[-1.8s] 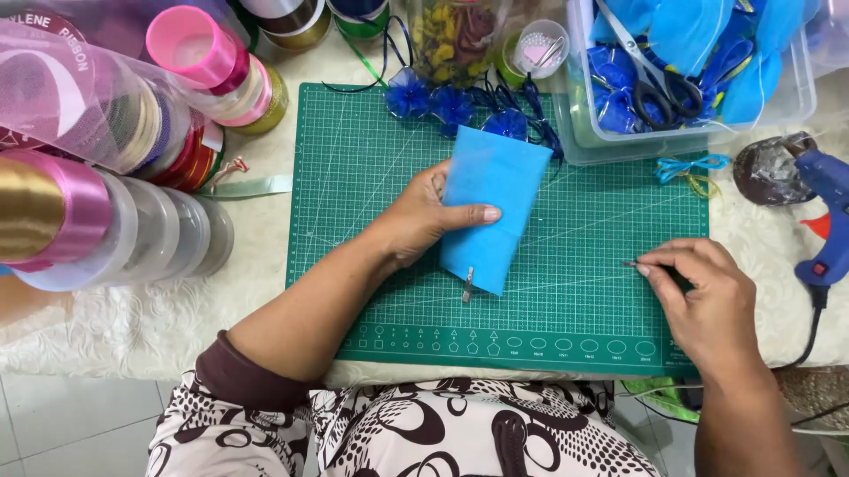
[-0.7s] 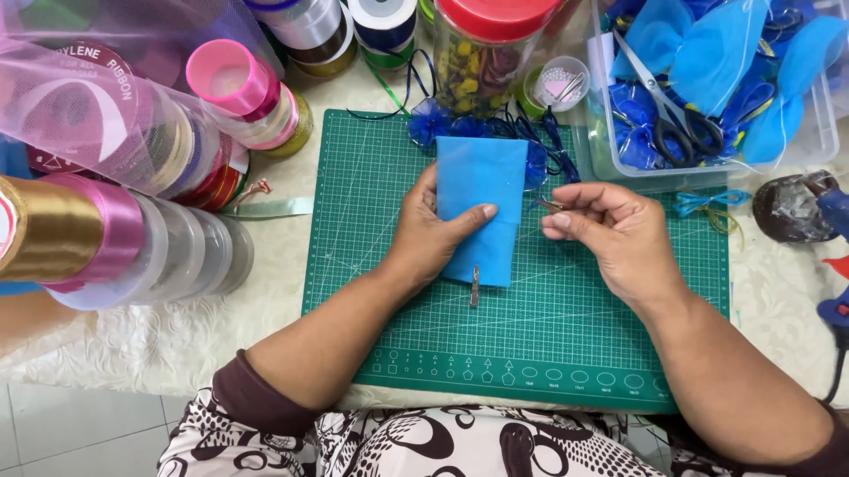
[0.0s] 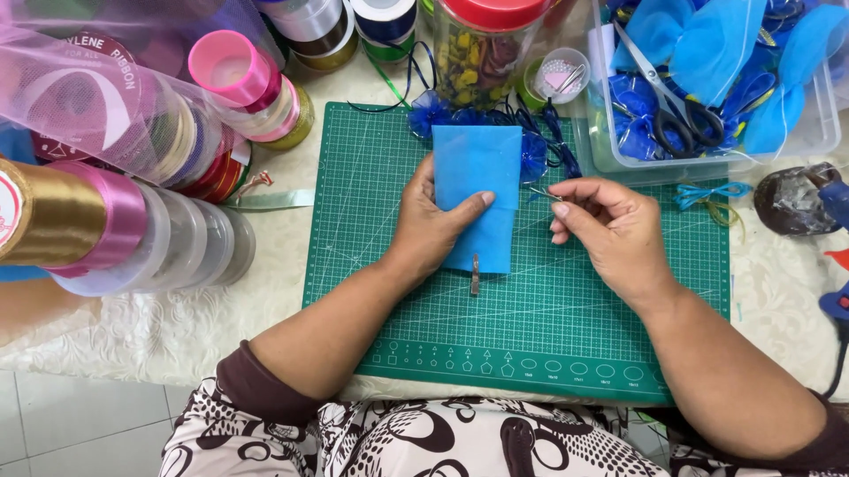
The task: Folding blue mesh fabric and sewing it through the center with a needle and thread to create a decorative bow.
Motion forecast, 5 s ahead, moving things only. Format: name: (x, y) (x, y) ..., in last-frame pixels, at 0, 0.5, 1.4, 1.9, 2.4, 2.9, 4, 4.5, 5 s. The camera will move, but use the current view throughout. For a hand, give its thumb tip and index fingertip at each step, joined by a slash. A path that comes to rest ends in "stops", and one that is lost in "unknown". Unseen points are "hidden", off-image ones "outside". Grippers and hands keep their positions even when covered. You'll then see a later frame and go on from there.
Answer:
folded blue mesh fabric: (476, 197) (482, 199) (493, 210) (488, 204) (497, 210) (493, 204) (483, 200) (494, 208) (479, 193)
metal hair clip: (544, 193) (541, 197) (536, 216) hidden hidden hidden (537, 199) (534, 197) (531, 194)
left hand: (495, 192)/(466, 147) (506, 197)/(480, 161) (515, 210)/(495, 173) (511, 202)/(486, 166) (508, 209)/(488, 160) (504, 202)/(482, 160) (503, 200)/(476, 155) (506, 209)/(484, 154) (496, 191)/(468, 152)
right hand: (557, 205)/(551, 193) (558, 203)/(552, 194) (527, 224)/(524, 212) (535, 210)/(528, 204) (532, 204)/(527, 199) (530, 200)/(524, 200) (548, 200)/(554, 190) (533, 208)/(530, 195) (539, 199)/(538, 189)

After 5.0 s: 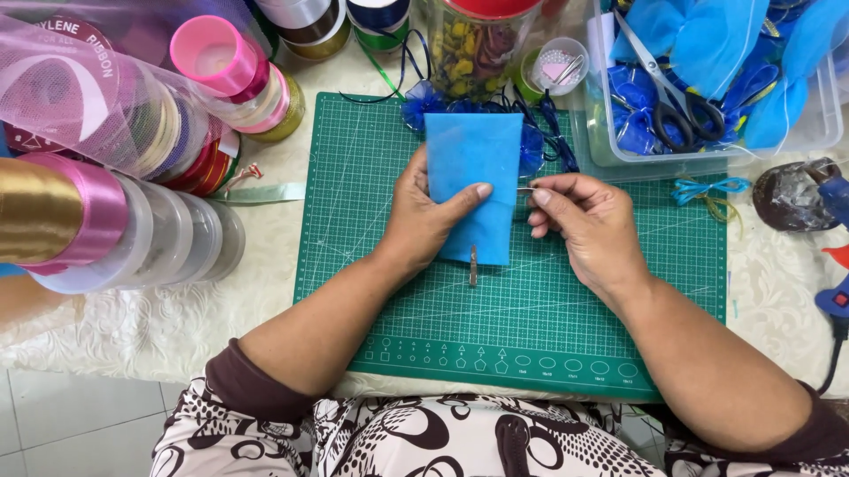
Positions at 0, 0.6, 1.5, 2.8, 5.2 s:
folded blue mesh fabric: (474, 187) (463, 180) (478, 187) (483, 192) (476, 215)
metal hair clip: (527, 188) (527, 189) (529, 192) (526, 192) (516, 233)
metal hair clip: (474, 265) (471, 259) (478, 264) (478, 269) (457, 295)
left hand: (491, 184)/(462, 144) (482, 175)/(448, 139) (489, 189)/(457, 140) (498, 193)/(468, 142) (490, 203)/(475, 153)

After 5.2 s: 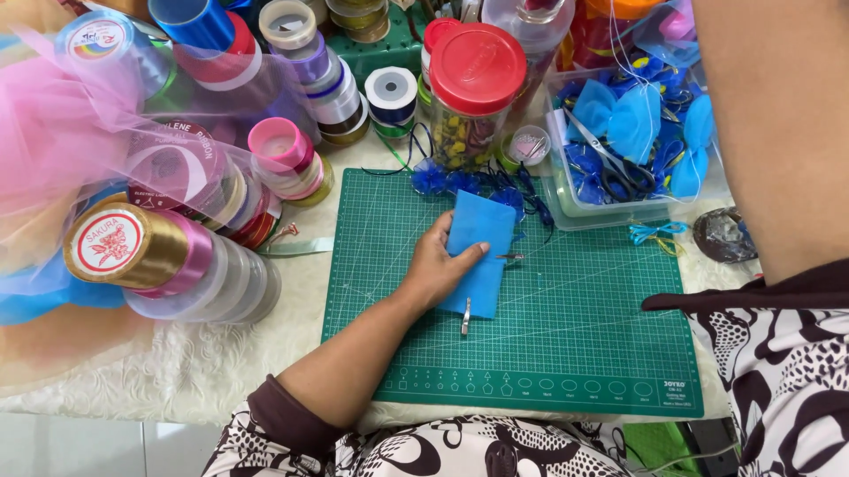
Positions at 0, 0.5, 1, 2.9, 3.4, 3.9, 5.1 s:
folded blue mesh fabric: (478, 256) (472, 253) (489, 268) stops
needle with white thread: hidden hidden hidden (629, 108) (529, 130) (537, 151) (585, 113)
left hand: (488, 245)/(473, 209) (474, 237)/(451, 205) (609, 156)/(572, 57) (488, 119)/(482, 136) (511, 127)/(508, 142) (533, 149)/(532, 161) (578, 117)/(582, 130)

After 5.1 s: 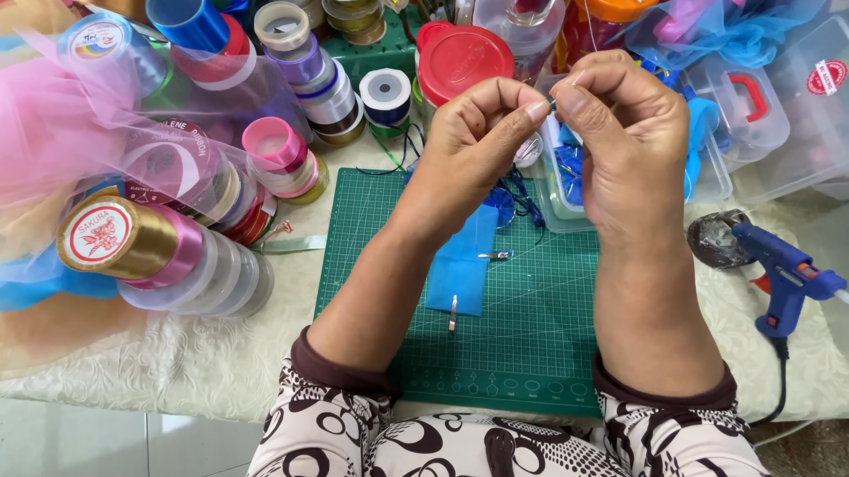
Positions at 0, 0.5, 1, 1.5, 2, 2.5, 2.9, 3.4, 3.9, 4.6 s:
needle with white thread: (552, 103) (558, 96) (555, 114) (340, 168) (490, 121) (507, 98) (542, 116) (551, 125) (543, 135) (486, 90)
black-handled scissors: (594, 165) (594, 165) (594, 165) (594, 165) (599, 156) (650, 183) (572, 235) (569, 231) (574, 223) (636, 180)
left hand: (541, 106)/(548, 119) (537, 107)/(538, 118) (533, 121)/(532, 139) (311, 189)/(316, 176) (474, 125)/(463, 138) (489, 104)/(482, 118) (526, 121)/(518, 137) (541, 128)/(536, 142) (538, 131)/(533, 147) (478, 90)/(472, 106)
right hand: (562, 91)/(566, 91) (608, 64)/(648, 62) (735, 223)/(732, 212) (595, 316)/(587, 306) (617, 181)/(635, 188) (676, 214)/(693, 200) (560, 288)/(573, 272) (555, 283)/(569, 275) (560, 275)/(577, 279) (643, 197)/(670, 186)

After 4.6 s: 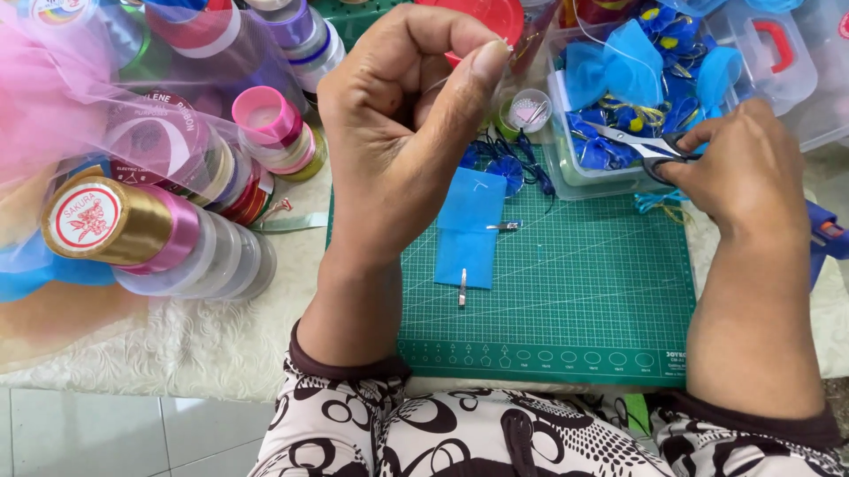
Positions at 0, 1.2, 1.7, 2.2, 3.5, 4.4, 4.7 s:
folded blue mesh fabric: (470, 228) (470, 228) (470, 228) (470, 228) (508, 102) (506, 75) (513, 76)
metal hair clip: (504, 227) (504, 227) (504, 227) (504, 227) (560, 117) (562, 91) (566, 93)
metal hair clip: (463, 288) (463, 288) (463, 288) (463, 288) (492, 202) (482, 187) (487, 188)
needle with white thread: (505, 50) hidden hidden hidden hidden (560, 111) (562, 111)
left hand: (498, 50)/(488, 70) (398, 306)/(374, 341) (505, 287)/(519, 298) (435, 183)/(394, 196) (532, 128)/(508, 73) (520, 91)/(502, 43) (520, 91)/(513, 35)
right hand: (655, 165)/(684, 152) (677, 394)/(666, 363) unknown

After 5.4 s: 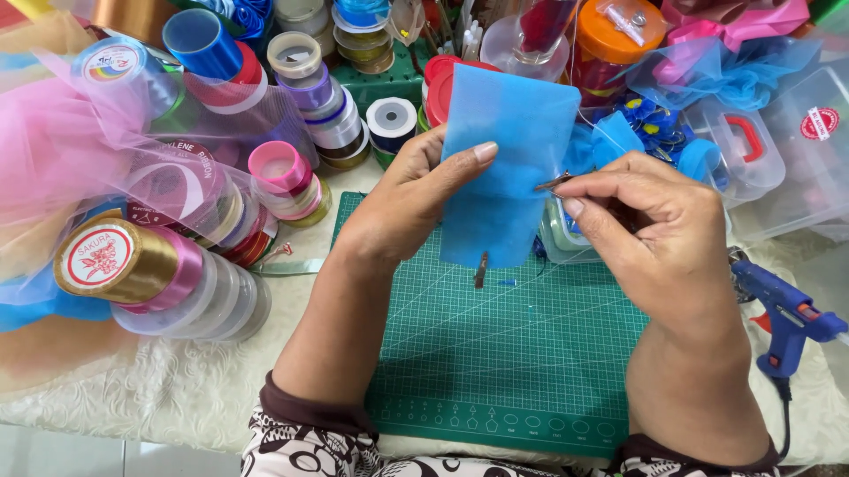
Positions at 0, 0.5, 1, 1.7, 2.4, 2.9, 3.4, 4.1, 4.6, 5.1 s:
folded blue mesh fabric: (504, 167) (507, 169) (509, 171) (506, 177) (504, 186) stops
metal hair clip: (553, 183) (553, 185) (553, 185) (546, 198) (545, 205) (546, 202) (547, 204) (545, 204) (546, 210) (544, 212)
needle with white thread: (549, 193) (549, 194) (548, 196) (548, 201) (553, 208) (555, 207) (555, 208) (555, 210) (555, 215) (552, 217)
left hand: (490, 147)/(512, 146) (494, 160)/(516, 163) (496, 158)/(514, 167) (522, 211)/(523, 161) (518, 206)/(521, 180) (520, 204)/(526, 169) (522, 205)/(524, 174) (518, 206)/(524, 174) (518, 210)/(526, 181) (516, 214)/(523, 181)
right hand: (570, 196)/(560, 189) (572, 198)/(558, 192) (569, 199)/(557, 192) (568, 199)/(556, 200) (572, 204)/(563, 208) (569, 208)/(565, 204) (561, 213)/(566, 206) (571, 209)/(562, 209) (568, 211)/(563, 213) (564, 216)/(561, 214)

